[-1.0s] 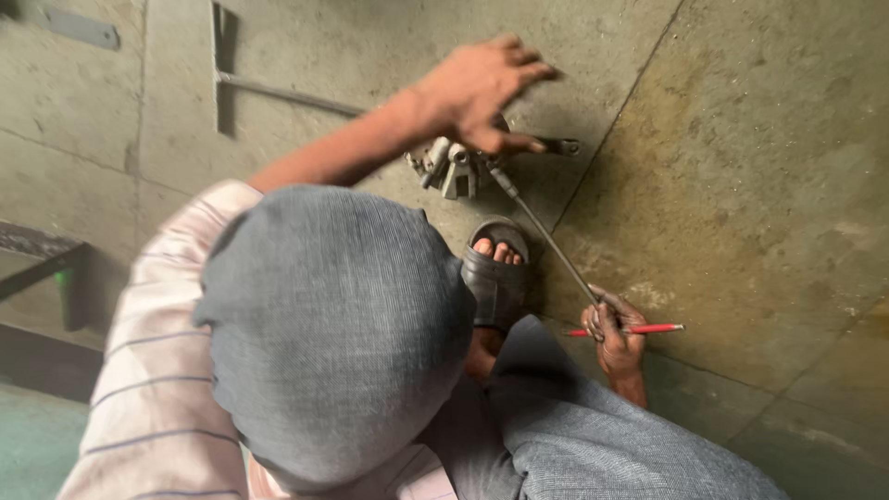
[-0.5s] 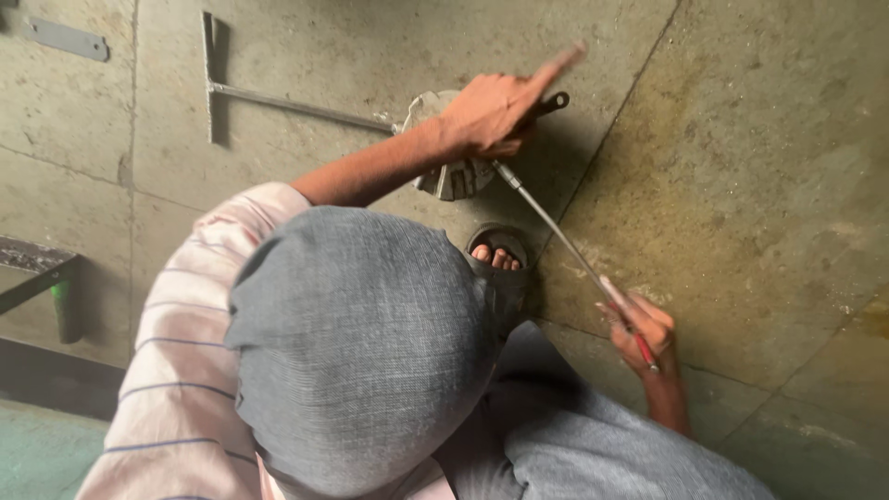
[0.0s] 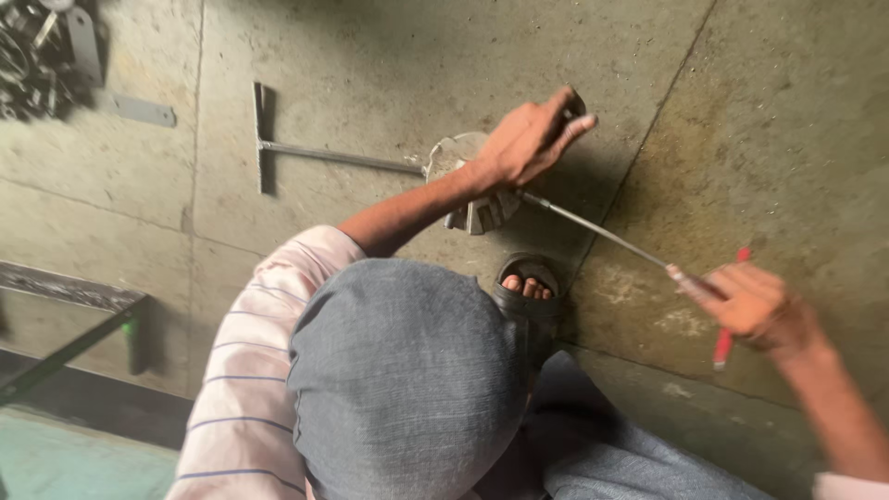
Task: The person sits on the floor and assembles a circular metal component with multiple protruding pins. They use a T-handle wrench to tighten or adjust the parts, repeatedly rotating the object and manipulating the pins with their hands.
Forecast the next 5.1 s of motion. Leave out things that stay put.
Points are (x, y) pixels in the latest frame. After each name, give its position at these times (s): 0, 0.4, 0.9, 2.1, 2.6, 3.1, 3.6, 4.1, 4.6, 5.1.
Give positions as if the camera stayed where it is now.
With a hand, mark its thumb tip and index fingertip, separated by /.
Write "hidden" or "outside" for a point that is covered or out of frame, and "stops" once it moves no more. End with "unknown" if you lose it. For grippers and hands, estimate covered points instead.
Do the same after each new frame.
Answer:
T-handle wrench with red handle: (646, 257) (642, 240) (634, 244) (639, 273) (644, 279) (649, 277) (641, 277) (645, 277) (637, 274) (637, 244)
plain steel T-handle wrench: (333, 157) (333, 157) (333, 157) (333, 157) (333, 157) (333, 157) (339, 139) (337, 132) (336, 127) (338, 111)
left hand: (591, 121)/(573, 110) (591, 120)/(579, 113) (588, 148)/(573, 130) (560, 149)/(558, 133) (546, 173)/(554, 151) (544, 170)/(555, 158) (545, 163)/(552, 148) (540, 166)/(557, 146) (533, 186)/(557, 170) (534, 197)/(560, 178)
right hand: (703, 284)/(679, 272) (697, 278)/(677, 250) (674, 261)/(655, 252) (685, 315)/(681, 297) (687, 314)/(687, 297) (692, 313)/(692, 294) (682, 311)/(683, 293) (697, 313)/(696, 298) (687, 305)/(681, 290) (699, 271)/(674, 246)

